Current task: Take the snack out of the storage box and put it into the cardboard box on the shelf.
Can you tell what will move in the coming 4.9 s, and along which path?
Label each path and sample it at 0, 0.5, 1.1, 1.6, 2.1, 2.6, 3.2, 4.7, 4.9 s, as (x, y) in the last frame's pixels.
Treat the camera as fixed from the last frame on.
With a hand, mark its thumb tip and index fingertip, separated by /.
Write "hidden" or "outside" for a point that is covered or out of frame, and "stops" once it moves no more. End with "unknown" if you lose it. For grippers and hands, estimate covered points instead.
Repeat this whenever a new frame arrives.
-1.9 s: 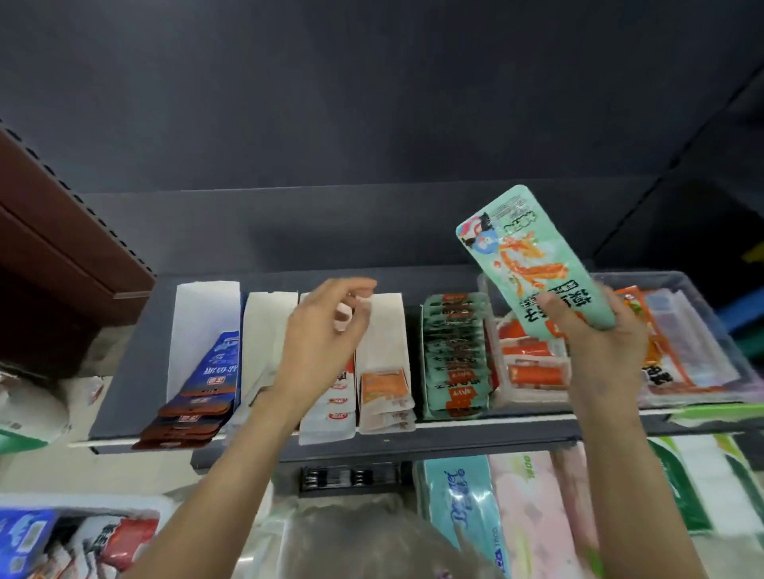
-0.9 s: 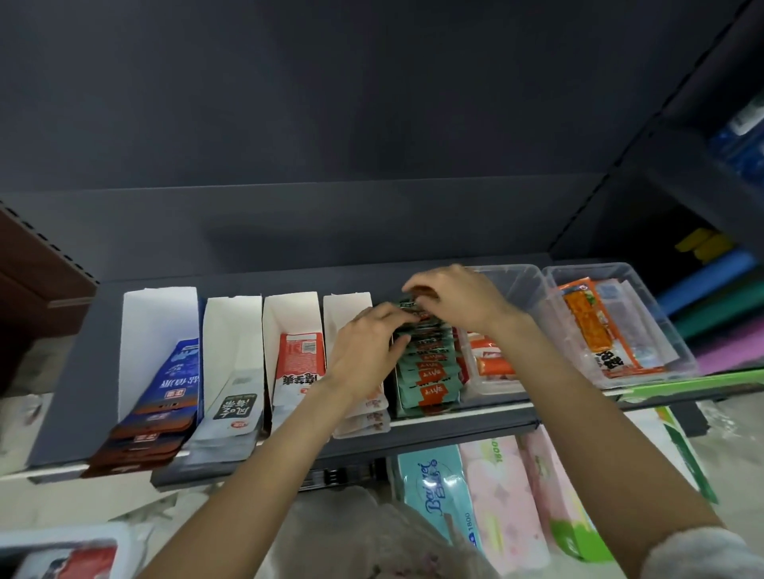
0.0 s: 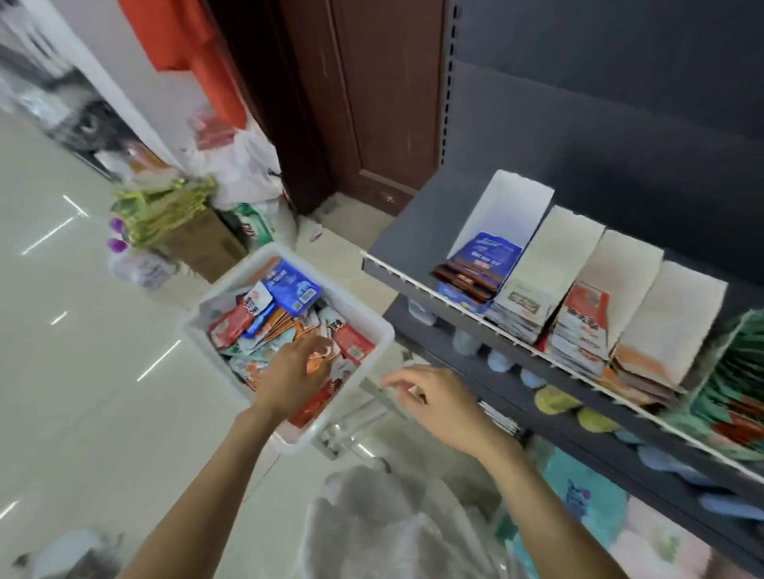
orange and white snack packet: hidden (304, 351) (315, 323) (315, 285) (319, 304) (632, 405) outside (739, 331) (739, 331)
orange and white snack packet: hidden hidden (313, 346) (272, 317) (307, 333) (498, 352) (580, 332) (701, 281) (713, 276)
orange and white snack packet: hidden hidden (295, 366) (303, 305) (284, 298) (446, 321) (530, 300) outside outside
left hand: (329, 360)/(332, 343) (283, 353)/(279, 326) (263, 337)/(267, 326) (250, 302)/(296, 314) (313, 319)/(313, 307) (489, 362)/(477, 334) (567, 338)/(552, 317) (699, 282)/(706, 275) (703, 274)/(707, 269)
right hand: (396, 386)/(379, 379) (309, 327)/(335, 320) (338, 317)/(347, 315) (341, 311)/(347, 316) (338, 335)/(345, 310) (636, 397)/(615, 359) outside outside outside

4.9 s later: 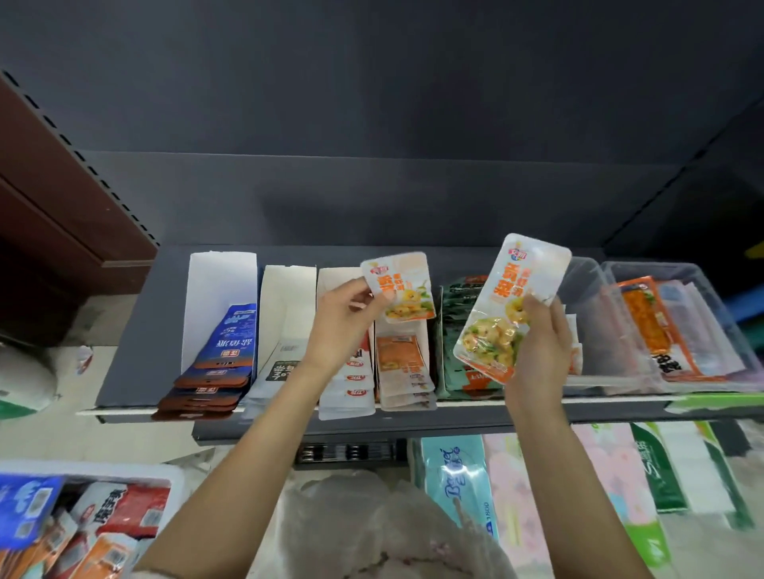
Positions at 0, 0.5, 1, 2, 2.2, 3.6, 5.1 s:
orange and white snack packet: (399, 286) (404, 357) hidden hidden hidden hidden hidden
orange and white snack packet: (511, 308) (524, 271) (403, 353) hidden hidden hidden (402, 343)
blue snack packet with orange top: (24, 509) (24, 509) (24, 509) (24, 509) (24, 509) (75, 494) (107, 466)
blue snack packet with orange top: hidden hidden hidden hidden hidden (12, 549) (48, 518)
white and black seaweed packet: hidden hidden hidden hidden hidden outside (123, 561)
left hand: (391, 289)/(394, 281) (391, 362)/(400, 355) (400, 385)/(404, 367) outside outside outside (105, 578)/(81, 543)
right hand: (522, 297)/(521, 278) (532, 285)/(549, 266) (427, 329)/(424, 328) outside outside (48, 522)/(87, 492) outside/(155, 554)

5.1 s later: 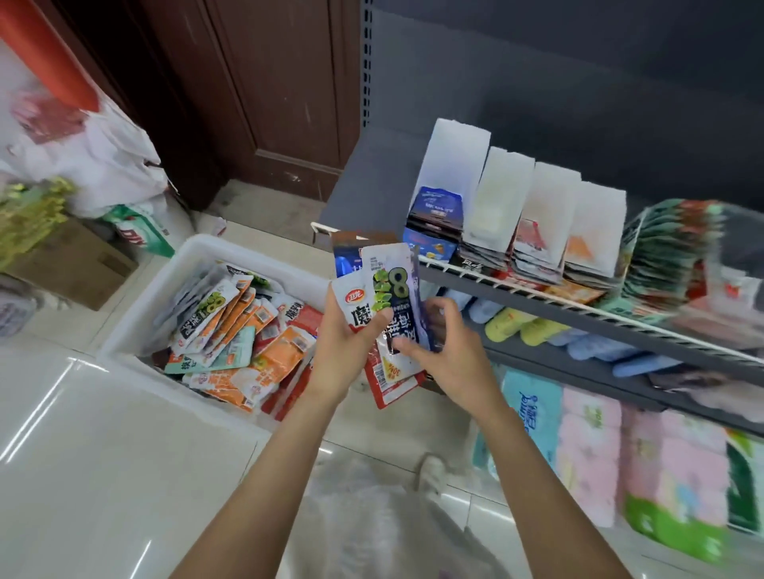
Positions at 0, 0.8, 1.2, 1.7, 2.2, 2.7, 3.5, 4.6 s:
blue snack packet with orange top: (372, 248) (496, 135) (441, 193) (452, 195) (452, 195) hidden hidden hidden
blue snack packet with orange top: (349, 260) (319, 196) (317, 140) (395, 140) (415, 143) (462, 139) (486, 148) (441, 188)
white and black seaweed packet: (395, 304) (386, 226) (378, 168) (473, 119) (520, 193) (495, 224) stops
red and white snack packet: (368, 338) (388, 270) (373, 212) (412, 186) (426, 186) (453, 185) (401, 162) (385, 180)
left hand: (387, 309)/(366, 285) (382, 223)/(350, 215) (367, 164)/(348, 157) (397, 144)/(386, 147) (426, 139)/(413, 139) (458, 136)/(456, 132) (403, 119)/(404, 107) (378, 136)/(374, 140)
right hand: (393, 333)/(417, 309) (505, 150)/(505, 149) (471, 193)/(443, 175) (506, 138)/(507, 133) (525, 199)/(539, 191) (509, 178)/(501, 172) (523, 120)/(543, 79) (454, 174)/(454, 160)

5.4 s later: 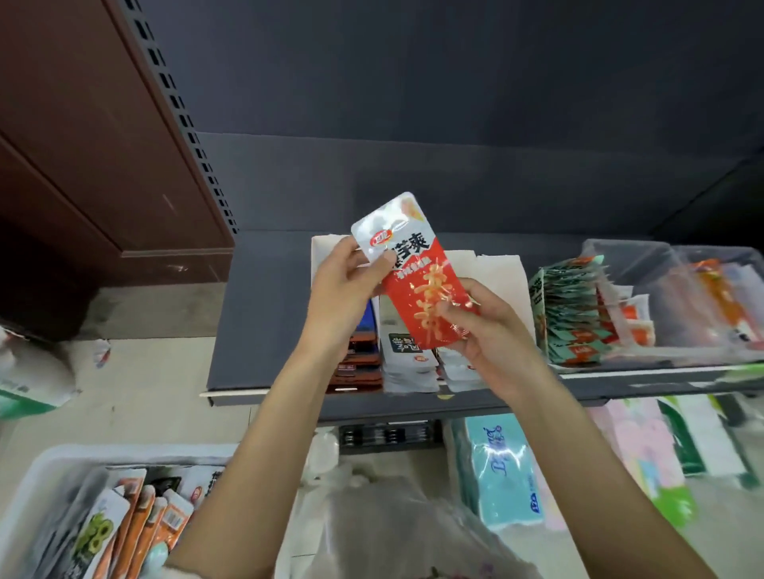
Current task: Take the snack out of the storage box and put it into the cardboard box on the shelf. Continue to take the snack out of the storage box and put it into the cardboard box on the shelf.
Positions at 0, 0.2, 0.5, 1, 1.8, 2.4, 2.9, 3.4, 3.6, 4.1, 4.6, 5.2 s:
red and white snack packet: (414, 270) (476, 286) (484, 294) (443, 316) hidden hidden hidden hidden hidden hidden hidden (454, 317)
orange and white snack packet: hidden hidden hidden hidden hidden (106, 551) (136, 526) (123, 517) (127, 520) (88, 541) outside (395, 543)
orange and white snack packet: hidden hidden hidden hidden hidden hidden hidden hidden hidden (62, 557) outside outside
orange and white snack packet: hidden hidden hidden hidden hidden hidden hidden hidden hidden (52, 555) outside (216, 552)
white and black seaweed packet: (93, 537) (93, 537) (93, 537) (93, 537) (93, 537) (94, 537) (121, 527) (110, 531) (115, 529) (53, 559) outside (192, 531)
left hand: (391, 249)/(386, 237) (469, 263)/(474, 249) (465, 296)/(458, 270) (447, 346)/(427, 307) outside outside/(58, 551) (128, 565)/(94, 536) (112, 549)/(89, 515) (119, 546)/(90, 512) outside/(63, 553) outside (251, 564)/(253, 540)
right hand: (435, 302)/(428, 285) (491, 284)/(521, 222) (523, 285)/(533, 280) (475, 341)/(471, 335) outside (141, 546)/(171, 493) (146, 544)/(159, 494) (148, 544)/(163, 498) (150, 544)/(164, 497) (127, 555)/(149, 501) outside (409, 553)/(409, 522)

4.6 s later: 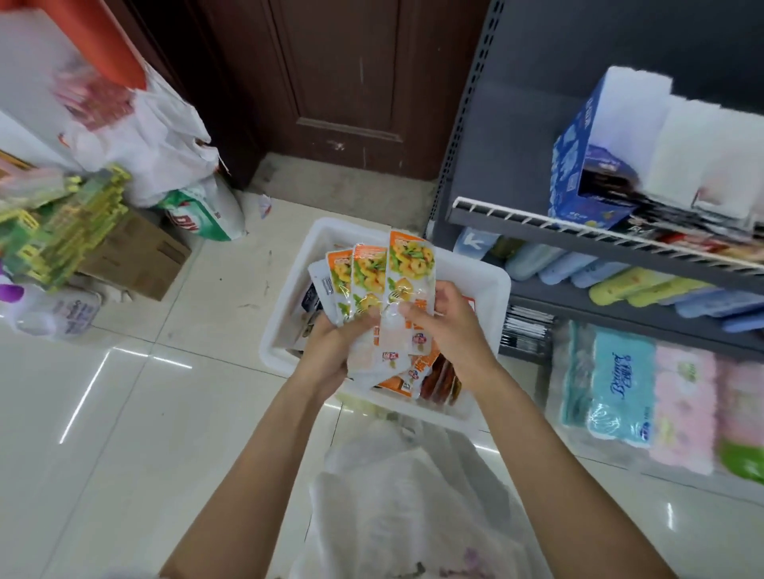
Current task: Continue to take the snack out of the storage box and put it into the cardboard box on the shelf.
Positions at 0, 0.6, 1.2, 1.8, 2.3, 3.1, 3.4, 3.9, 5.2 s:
orange and white snack packet: (409, 293) (661, 329) outside outside outside hidden hidden hidden hidden
orange and white snack packet: (371, 301) (588, 294) outside outside outside outside outside hidden hidden
orange and white snack packet: (346, 298) (540, 266) (721, 191) (755, 139) outside outside outside outside outside
white and black seaweed packet: (325, 293) (524, 260) (718, 177) (751, 116) (759, 116) outside outside outside (698, 188)
left hand: (379, 312)/(382, 289) (577, 283)/(574, 272) outside/(760, 179) outside outside outside outside outside (653, 247)/(688, 223)
right hand: (400, 301)/(414, 286) (677, 337)/(690, 311) outside outside outside outside outside outside (699, 169)/(668, 163)

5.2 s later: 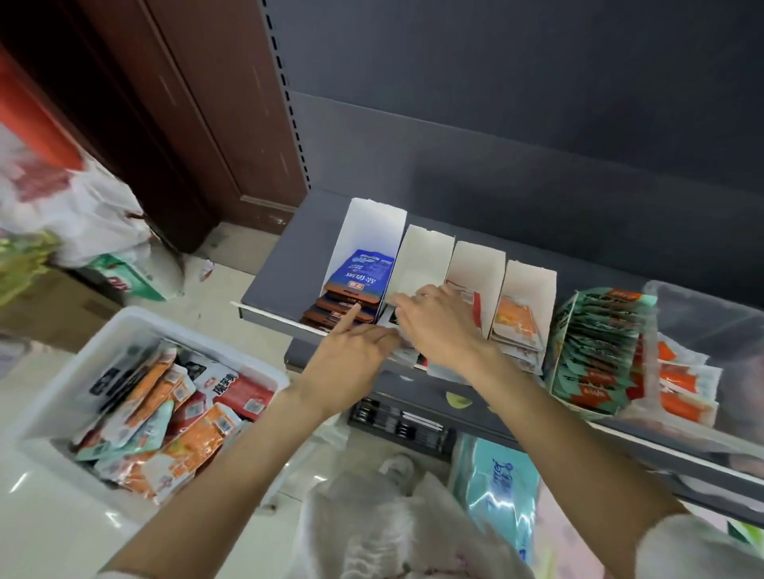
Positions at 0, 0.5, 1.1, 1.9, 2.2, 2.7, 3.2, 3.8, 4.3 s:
mint green snack packet: (141, 435) (141, 435) (141, 435) (143, 426) (135, 419) (53, 418) (138, 415) (379, 403) (435, 311)
orange and white snack packet: (141, 394) (141, 394) (141, 394) (141, 403) (152, 394) (96, 418) (245, 410) (584, 378) (525, 323)
orange and white snack packet: (161, 400) (161, 400) (161, 400) (185, 395) hidden hidden hidden (432, 398) (490, 305)
left hand: (363, 371)/(398, 350) (256, 412)/(267, 400) (79, 430)/(79, 404) (101, 462)/(119, 387) (107, 434)/(134, 388) (64, 431)/(77, 408) (154, 402)/(164, 400) (396, 385)/(381, 361) (448, 283)/(440, 258)
right hand: (398, 300)/(390, 288) (378, 363)/(362, 343) (147, 423)/(163, 406) (135, 412)/(180, 377) (119, 400)/(177, 373) (79, 414)/(96, 354) (234, 415)/(250, 419) (602, 396)/(605, 388) (551, 338)/(537, 311)

